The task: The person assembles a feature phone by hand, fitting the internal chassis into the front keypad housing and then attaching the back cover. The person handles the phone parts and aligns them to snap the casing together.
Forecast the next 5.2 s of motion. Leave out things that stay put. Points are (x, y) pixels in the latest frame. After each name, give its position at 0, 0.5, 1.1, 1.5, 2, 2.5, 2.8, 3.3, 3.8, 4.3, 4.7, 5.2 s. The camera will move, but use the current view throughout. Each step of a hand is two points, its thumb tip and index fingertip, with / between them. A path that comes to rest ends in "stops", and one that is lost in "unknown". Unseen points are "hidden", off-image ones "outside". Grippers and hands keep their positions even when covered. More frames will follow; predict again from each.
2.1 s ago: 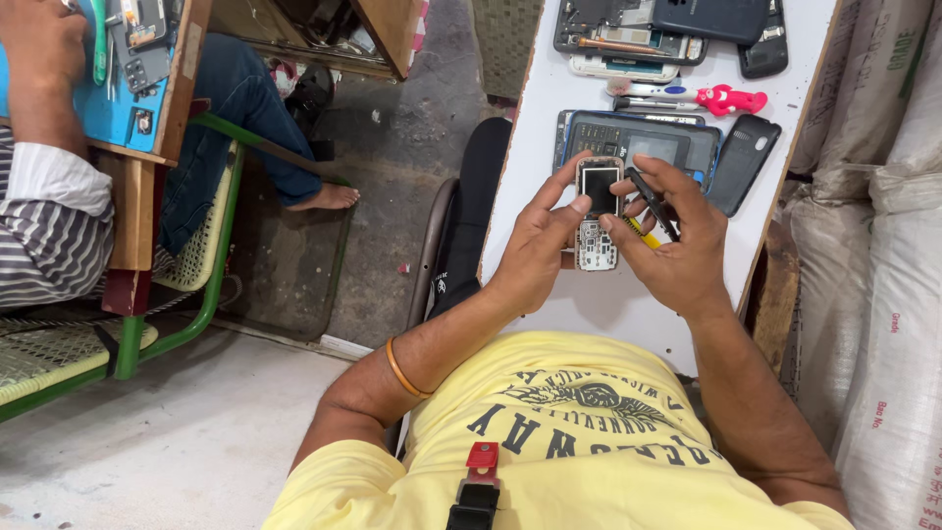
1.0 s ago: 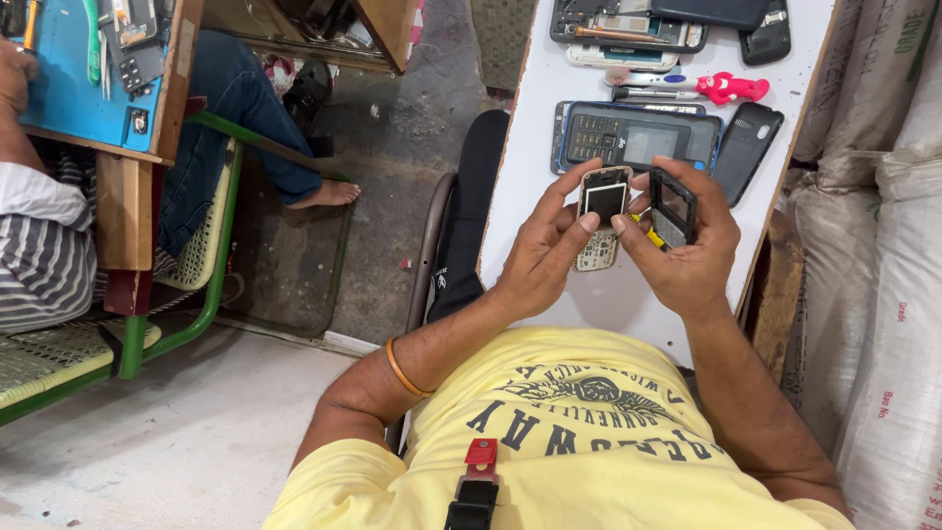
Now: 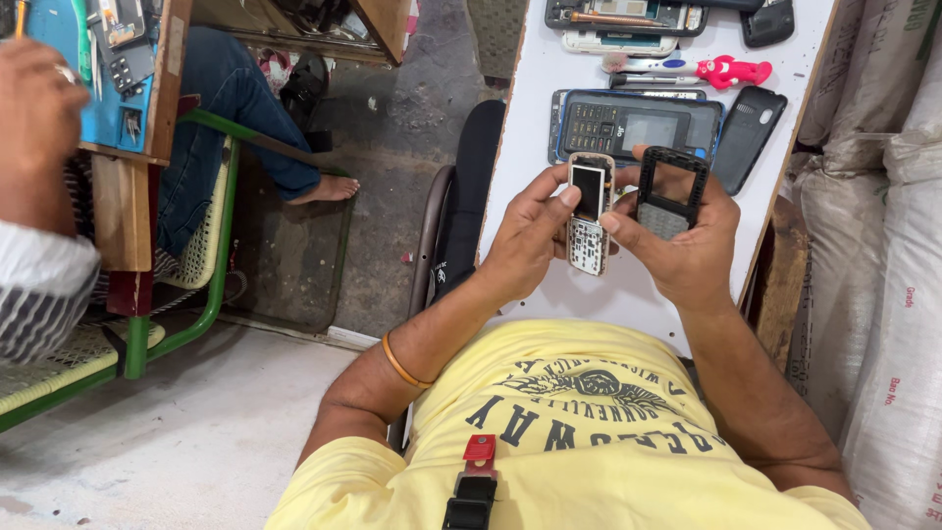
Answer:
black front keypad housing: (668, 197) (666, 201) (676, 191) (675, 184) (660, 177) (653, 179) (650, 181) (649, 182) (654, 185) stops
left hand: (567, 194)/(593, 169) (566, 195)/(587, 168) (581, 206)/(585, 170) (582, 207)/(587, 163) (573, 204)/(583, 170) (569, 197)/(582, 171) (559, 187)/(581, 169) (571, 196)/(583, 169) (574, 200)/(584, 161) (573, 196)/(591, 162) (556, 184)/(578, 152) (561, 194)/(575, 159)
right hand: (608, 220)/(640, 156) (606, 225)/(634, 159) (616, 212)/(647, 153) (615, 205)/(647, 150) (612, 203)/(640, 139) (609, 199)/(636, 144) (608, 198)/(635, 145) (607, 197)/(635, 147) (612, 200)/(642, 146) (615, 198)/(643, 147) (679, 178)/(662, 149) (601, 204)/(650, 145)

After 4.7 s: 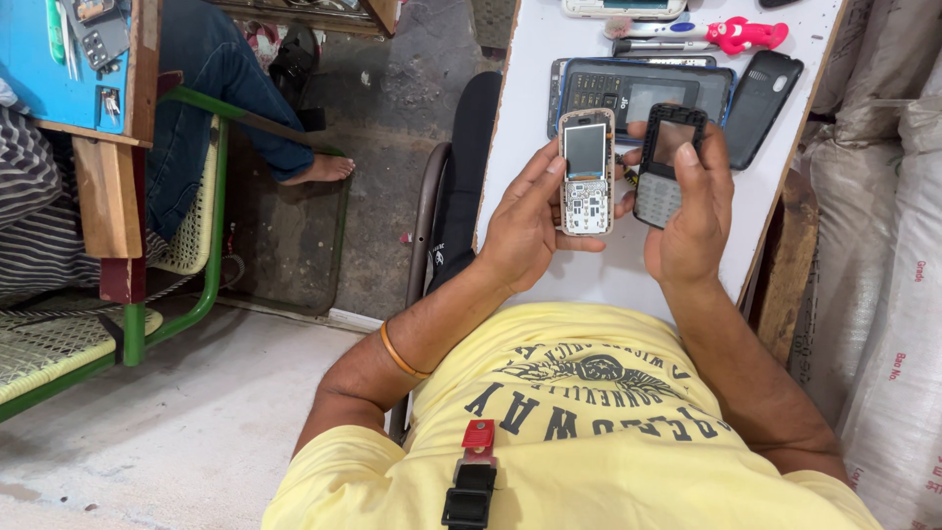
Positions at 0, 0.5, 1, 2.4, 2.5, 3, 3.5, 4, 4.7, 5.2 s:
beige phone chassis with circuit board: (587, 174) (592, 175) (602, 183) (595, 167) (586, 162) (583, 161) (571, 154) (557, 171) stops
black front keypad housing: (667, 165) (663, 165) (662, 163) (628, 145) (616, 156) (606, 157) (640, 162) (635, 197) (620, 205) (621, 206)
small LCD screen: (586, 149) (593, 152) (606, 155) (601, 145) (596, 149) (616, 156) (636, 163) (638, 194) (619, 200) (617, 194)
left hand: (556, 160)/(580, 125) (562, 171)/(577, 133) (576, 179)/(587, 137) (573, 170)/(583, 132) (572, 171)/(584, 137) (573, 171)/(577, 135) (550, 162)/(554, 119) (543, 165)/(569, 147) (594, 193)/(578, 152) (597, 197)/(580, 152)
right hand: (687, 151)/(670, 120) (604, 181)/(656, 116) (615, 173)/(658, 121) (618, 168)/(626, 110) (599, 174)/(618, 115) (598, 196)/(616, 117) (639, 180)/(641, 114) (655, 174)/(626, 165) (627, 229)/(621, 168) (624, 219)/(620, 174)

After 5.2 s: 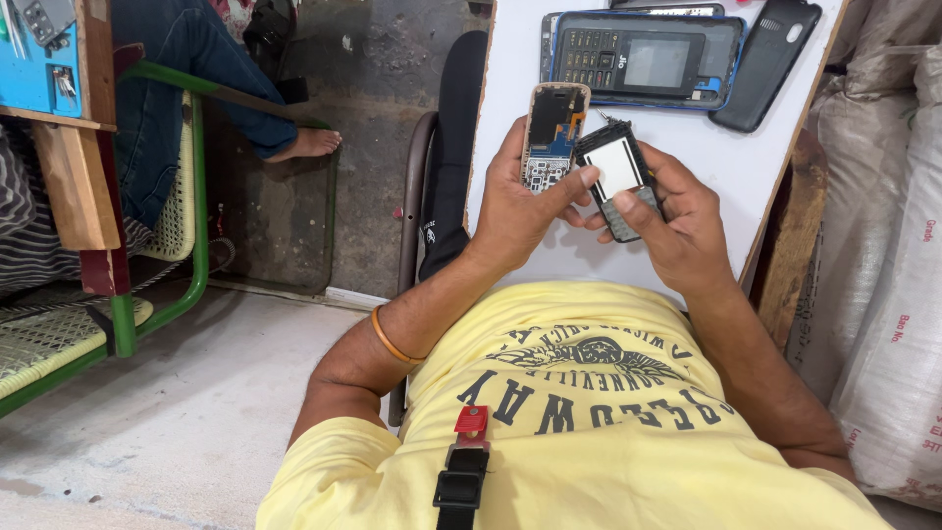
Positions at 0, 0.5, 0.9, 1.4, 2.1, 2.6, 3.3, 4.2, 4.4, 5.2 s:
beige phone chassis with circuit board: (552, 141) (556, 142) (570, 136) (594, 144) (572, 140) (557, 147) (545, 145) (549, 132) (559, 143) (605, 193)
black front keypad housing: (618, 181) (616, 183) (658, 154) (624, 129) (591, 136) (580, 142) (569, 140) (564, 132) (588, 158) (611, 199)
small LCD screen: (614, 168) (610, 169) (642, 135) hidden hidden hidden hidden hidden hidden hidden
left hand: (592, 173)/(572, 122) (592, 175)/(570, 114) (579, 161)/(581, 109) (572, 159)/(585, 111) (567, 158)/(575, 107) (558, 149)/(568, 107) (527, 131)/(565, 95) (537, 141)/(563, 99) (554, 157)/(592, 130) (601, 213)/(607, 168)
right hand: (622, 196)/(616, 146) (625, 188)/(618, 167) (650, 154)/(662, 134) (623, 136)/(632, 118) (584, 165)/(594, 129) (555, 202)/(575, 148) (569, 213)/(573, 189) (557, 214)/(566, 191) (623, 153)/(651, 123) (632, 196)/(636, 161)

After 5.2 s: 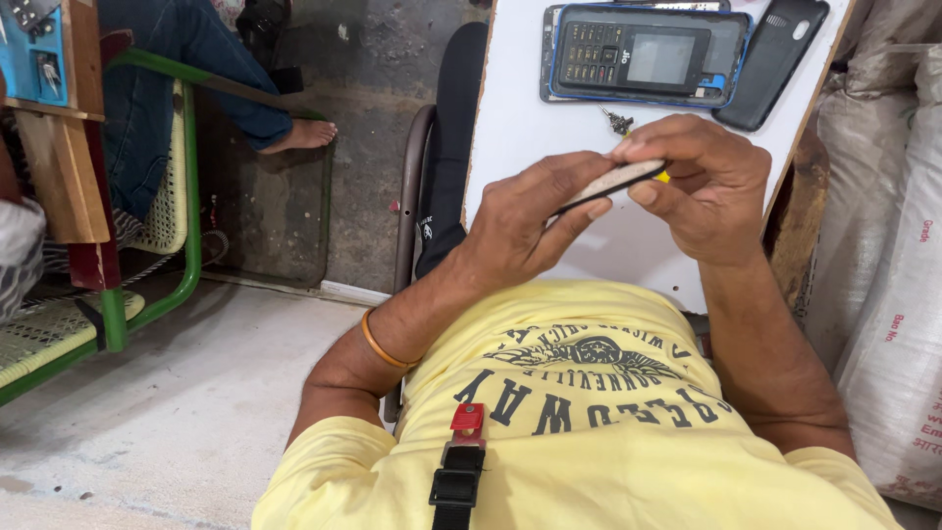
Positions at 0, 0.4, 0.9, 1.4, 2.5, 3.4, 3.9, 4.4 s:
beige phone chassis with circuit board: (606, 185) (604, 161) (612, 194) (609, 214) (614, 228) (614, 210) (605, 177) (609, 195)
black front keypad housing: (612, 191) (603, 184) (610, 179) (610, 203) (617, 219) (611, 200) (610, 204) (609, 208)
left hand: (602, 206)/(608, 160) (574, 177)/(600, 162) (566, 166)/(606, 146) (598, 235)/(608, 191) (605, 245)/(608, 210) (590, 222)/(589, 185) (583, 215)/(575, 177) (583, 210)/(577, 172)
right hand: (634, 188)/(638, 153) (652, 171)/(651, 138) (619, 204)/(636, 162) (626, 221)/(636, 181) (614, 232)/(631, 203) (620, 218)/(634, 188) (658, 157)/(619, 143) (611, 216)/(621, 183)

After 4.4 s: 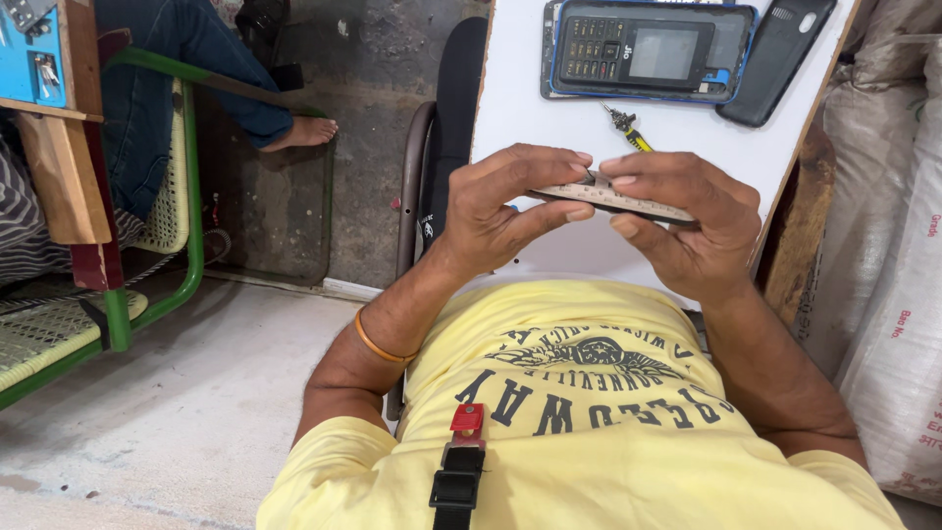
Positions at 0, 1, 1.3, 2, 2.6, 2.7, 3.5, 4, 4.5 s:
beige phone chassis with circuit board: (609, 196) (610, 199) (606, 205) (621, 201) (599, 151) (593, 147) (584, 156) (607, 189) (628, 196)
black front keypad housing: (609, 209) (613, 189) (609, 195) (617, 191) (582, 156) (579, 151) (571, 162) (604, 203) (627, 216)
left hand: (584, 212)/(577, 173) (589, 217)/(604, 175) (591, 219)/(606, 179) (576, 211)/(563, 206) (602, 208)/(584, 151) (602, 198)/(569, 95) (606, 201)/(551, 92) (585, 213)/(583, 159) (612, 229)/(596, 194)
right hand: (612, 217)/(622, 184) (622, 220)/(633, 172) (613, 219)/(630, 190) (627, 209)/(643, 165) (614, 204)/(619, 172) (605, 217)/(616, 181) (597, 217)/(616, 190) (642, 225)/(664, 197) (638, 219)/(662, 194)

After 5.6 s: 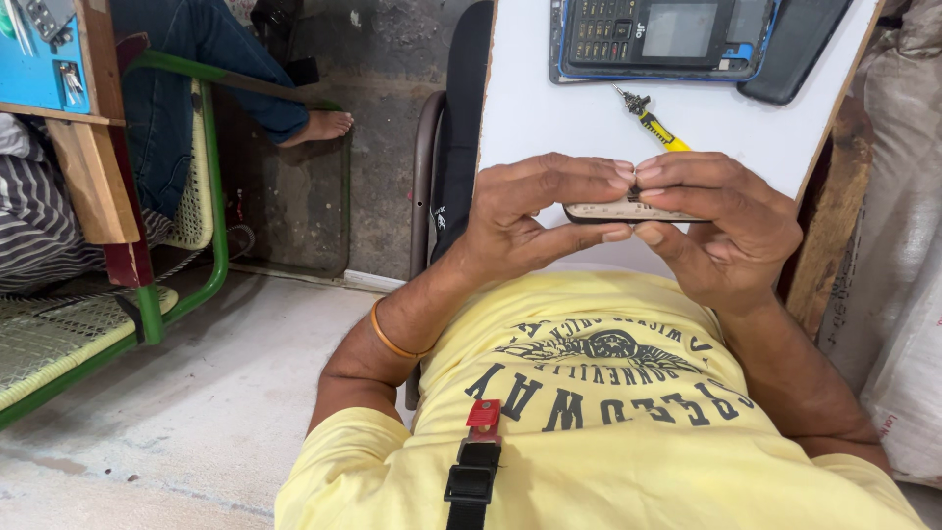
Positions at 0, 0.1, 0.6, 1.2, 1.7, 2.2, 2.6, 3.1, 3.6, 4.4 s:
beige phone chassis with circuit board: (633, 209) (642, 214) (623, 183) (637, 122) (648, 75) (681, 92) (701, 77) (675, 117) (655, 120) (664, 132)
black front keypad housing: (630, 222) (639, 227) (630, 198) (612, 130) (667, 78) (664, 96) (662, 109) (660, 124) (635, 130) (658, 112)
left hand: (619, 238)/(617, 191) (612, 244)/(619, 197) (620, 218)/(614, 167) (623, 50)/(634, 68) (644, 147)/(641, 95) (667, 167)/(664, 107) (666, 176)/(659, 108) (647, 145)/(648, 121) (649, 160)/(635, 130) (628, 160)/(626, 123)
right hand: (635, 226)/(651, 196) (642, 231)/(658, 201) (687, 204)/(664, 183) (645, 132)/(624, 131) (678, 95)/(674, 36) (677, 127)/(667, 44) (755, 73)/(690, 72) (705, 89)/(650, 59) (697, 103)/(659, 69) (697, 146)/(700, 88)

